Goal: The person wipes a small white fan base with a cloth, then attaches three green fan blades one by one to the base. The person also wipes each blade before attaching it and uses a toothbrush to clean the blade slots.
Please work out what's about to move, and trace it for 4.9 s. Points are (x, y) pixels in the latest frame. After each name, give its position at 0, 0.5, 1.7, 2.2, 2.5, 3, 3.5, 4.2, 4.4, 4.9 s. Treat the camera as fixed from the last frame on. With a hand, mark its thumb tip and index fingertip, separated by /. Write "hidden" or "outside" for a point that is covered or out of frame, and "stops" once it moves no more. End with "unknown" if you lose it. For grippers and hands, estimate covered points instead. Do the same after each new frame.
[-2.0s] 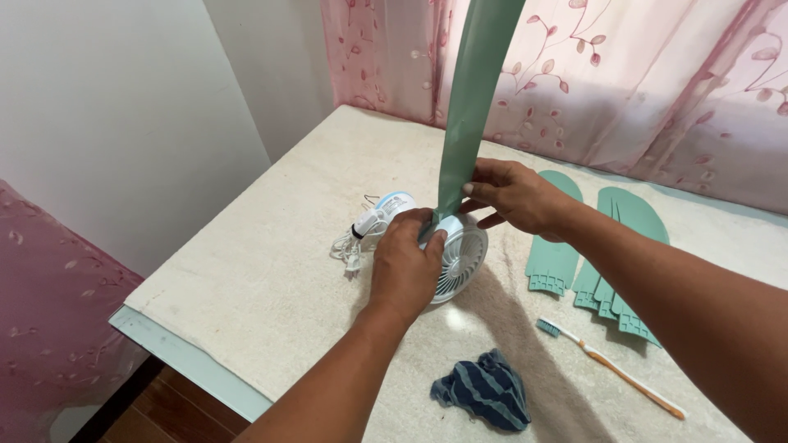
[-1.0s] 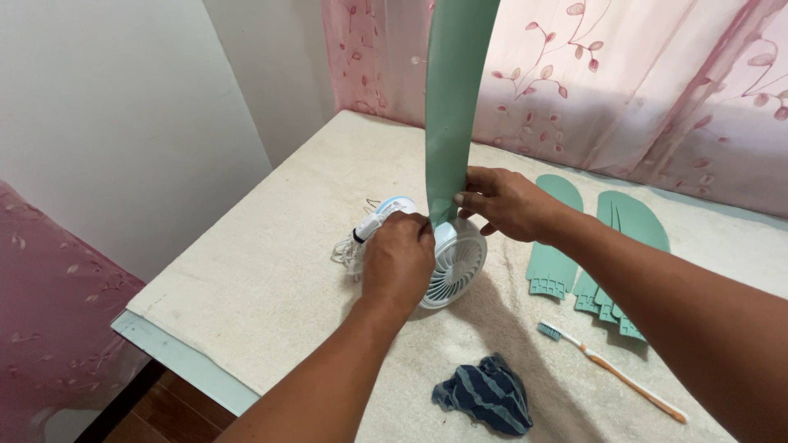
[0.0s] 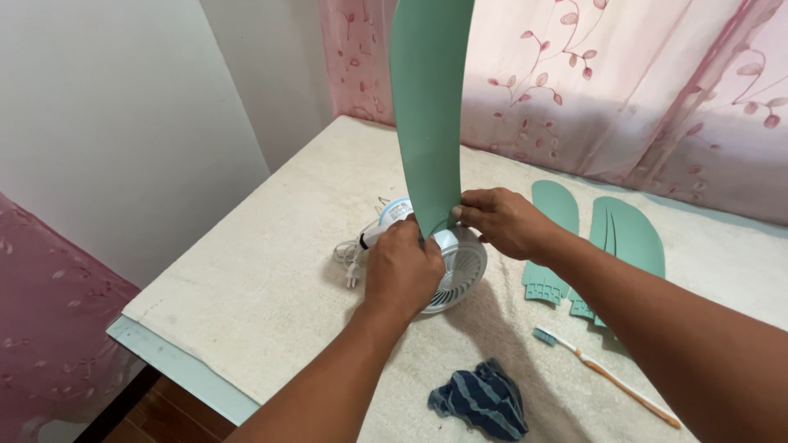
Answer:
green fan blade: (428, 98) (455, 98) (464, 110) stops
green fan blade: (638, 252) (638, 252) (638, 252) (638, 252) (638, 252) (638, 252) (719, 264) (744, 284) (762, 260) (773, 291)
blue striped cloth: (483, 400) (483, 400) (483, 400) (483, 400) (501, 405) (577, 363) (719, 319) (688, 351) (695, 345) (700, 259)
left hand: (430, 240)/(427, 228) (440, 223)/(433, 223) (450, 241)/(427, 212) (484, 327)/(458, 298) (509, 428)/(492, 378) (548, 312)/(552, 338) (634, 318)/(613, 334) (633, 322)/(647, 344) (627, 315)/(663, 339) (626, 299)/(638, 325)
right hand: (455, 211)/(449, 208) (464, 217)/(456, 212) (490, 240)/(495, 217) (520, 340)/(530, 325) (511, 413)/(510, 373) (565, 340)/(544, 339) (721, 326)/(714, 310) (666, 348)/(660, 341) (659, 350)/(657, 324) (683, 267)/(681, 248)

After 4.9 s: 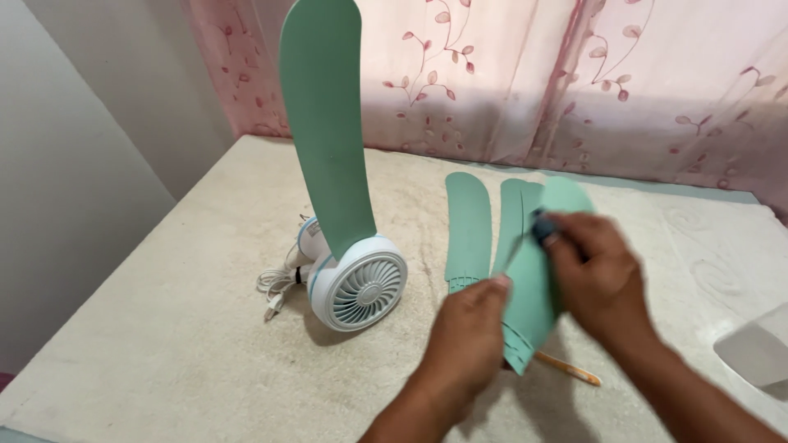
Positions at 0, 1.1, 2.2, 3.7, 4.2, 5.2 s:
green fan blade: (537, 273) (538, 308) (515, 225) (528, 271) (493, 230) (534, 199)
blue striped cloth: (547, 230) (623, 199) (545, 224) (579, 192) (489, 279) (530, 299)
left hand: (505, 276)/(524, 296) (478, 350)/(482, 344) (495, 265)/(497, 251) (484, 340)/(515, 272) (460, 257)/(478, 249) (489, 232)/(511, 246)
right hand: (552, 235)/(550, 217) (639, 175)/(626, 200) (555, 218)/(556, 200) (606, 203)/(591, 175) (504, 283)/(494, 264) (513, 298)/(513, 279)

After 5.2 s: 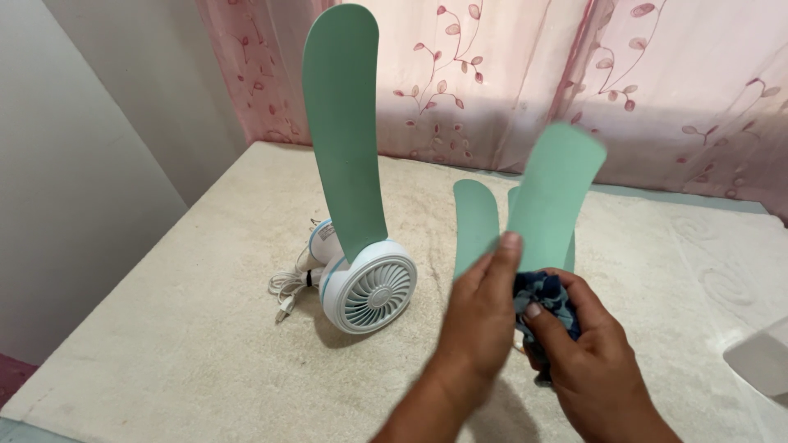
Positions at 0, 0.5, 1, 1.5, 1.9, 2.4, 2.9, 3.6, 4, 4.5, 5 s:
white fan base with blue trim: (359, 278) (359, 278) (359, 278) (359, 278) (359, 278) (359, 278) (359, 278) (359, 278) (335, 283) (367, 266) (386, 263)
green fan blade: (345, 129) (345, 129) (345, 129) (345, 129) (345, 129) (345, 129) (345, 129) (345, 129) (345, 129) (427, 129) (445, 135)
green fan blade: (548, 209) (509, 206) (510, 189) (529, 168) (522, 179) (563, 158) (372, 96) (170, 172) (138, 227) (217, 169) (277, 144)
blue striped cloth: (544, 308) (555, 288) (578, 304) (564, 358) (566, 346) (566, 369) (531, 403) (510, 406) stops
left hand: (504, 241)/(524, 255) (498, 239)/(528, 252) (499, 209)/(529, 212) (526, 208)/(531, 218) (523, 224)/(531, 240) (545, 220)/(549, 240) (385, 171)/(429, 162) (289, 269)/(311, 260) (259, 287)/(268, 284) (308, 247)/(316, 248) (342, 231)/(352, 239)
right hand: (526, 307)/(526, 288) (546, 290)/(534, 275) (609, 244)/(555, 231) (565, 285)/(528, 288) (566, 275)/(529, 279) (576, 297)/(547, 337) (525, 355)/(533, 353) (351, 281)/(343, 285) (366, 289)/(347, 261) (397, 279)/(396, 230) (407, 277)/(412, 227)

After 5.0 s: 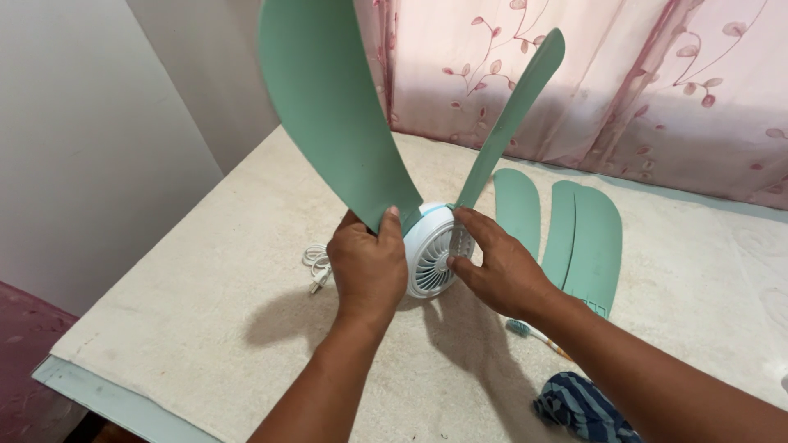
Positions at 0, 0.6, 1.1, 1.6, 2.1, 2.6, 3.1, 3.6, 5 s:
green fan blade: (510, 118) (506, 117) (505, 118) (507, 118) (528, 126) (533, 128) stops
green fan blade: (335, 113) (320, 115) (360, 111) (348, 119) (361, 107) (382, 105) (321, 119) (324, 122) (329, 115)
left hand: (391, 210)/(399, 218) (385, 211)/(389, 215) (399, 212)/(403, 218) (400, 217)/(406, 224) (408, 210)/(409, 209) (412, 215)/(409, 212) (406, 221)/(401, 223) stops
right hand: (449, 263)/(457, 212) (448, 264)/(457, 212) (446, 267)/(456, 213) (446, 266)/(457, 211) (442, 203)/(463, 228) (440, 218)/(466, 221) stops

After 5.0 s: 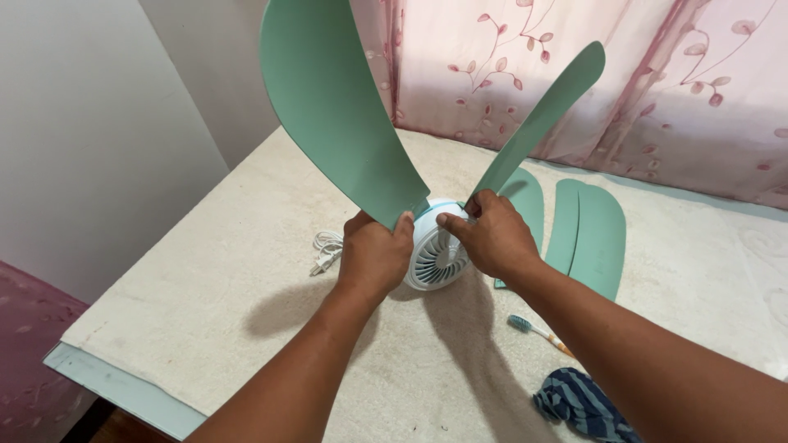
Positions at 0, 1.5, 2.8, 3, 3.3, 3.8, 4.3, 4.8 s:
white fan base with blue trim: (430, 242) (444, 237) (427, 298) (426, 295) (417, 293) (440, 298) stops
green fan blade: (539, 123) (518, 139) (386, 188) (381, 186) (364, 193) (349, 223) (320, 221) (320, 221)
green fan blade: (332, 111) (335, 193) (214, 197) (244, 188) (286, 229) (293, 232) (350, 149) (443, 143)
left hand: (409, 215)/(403, 215) (418, 232)/(423, 233) (342, 197)/(350, 199) (337, 213)/(345, 230) (349, 251)/(366, 274) (377, 264)/(386, 282) (412, 228)/(384, 207) (417, 221)/(418, 195)
right hand: (440, 217)/(473, 215) (450, 222)/(484, 209) (433, 255)/(450, 244) (432, 262)/(456, 247) (443, 303)/(459, 245) (464, 291)/(466, 229) (427, 316)/(425, 249) (473, 260)/(443, 254)

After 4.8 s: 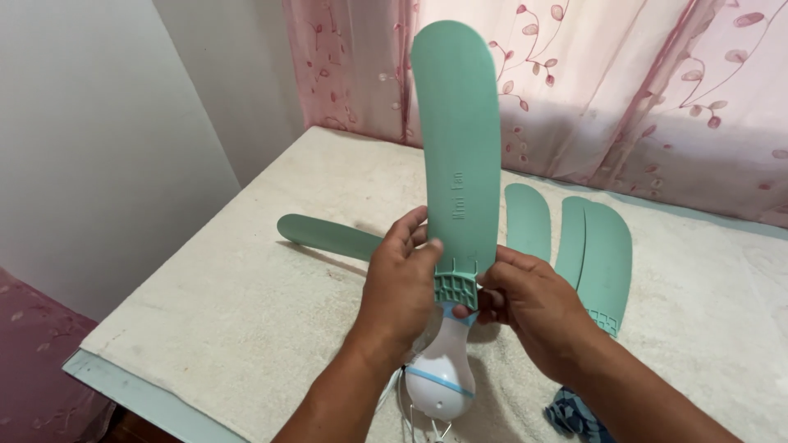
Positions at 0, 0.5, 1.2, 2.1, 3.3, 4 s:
white fan base with blue trim: (453, 327) (453, 327) (453, 327) (452, 304) (455, 294) (435, 285)
green fan blade: (339, 239) (339, 239) (339, 239) (347, 225) (361, 216) (376, 196)
green fan blade: (461, 162) (431, 120) (415, 121) (398, 139) (409, 134) (407, 117)
left hand: (436, 236)/(435, 211) (434, 217)/(426, 191) (430, 228)/(422, 210) (432, 248)/(429, 231) (459, 260)/(418, 239) (434, 307)/(403, 232)
right hand: (488, 274)/(458, 269) (470, 228)/(456, 223) (464, 235)/(449, 232) (465, 240)/(452, 235) (464, 239)/(461, 241) (477, 237)/(466, 244)

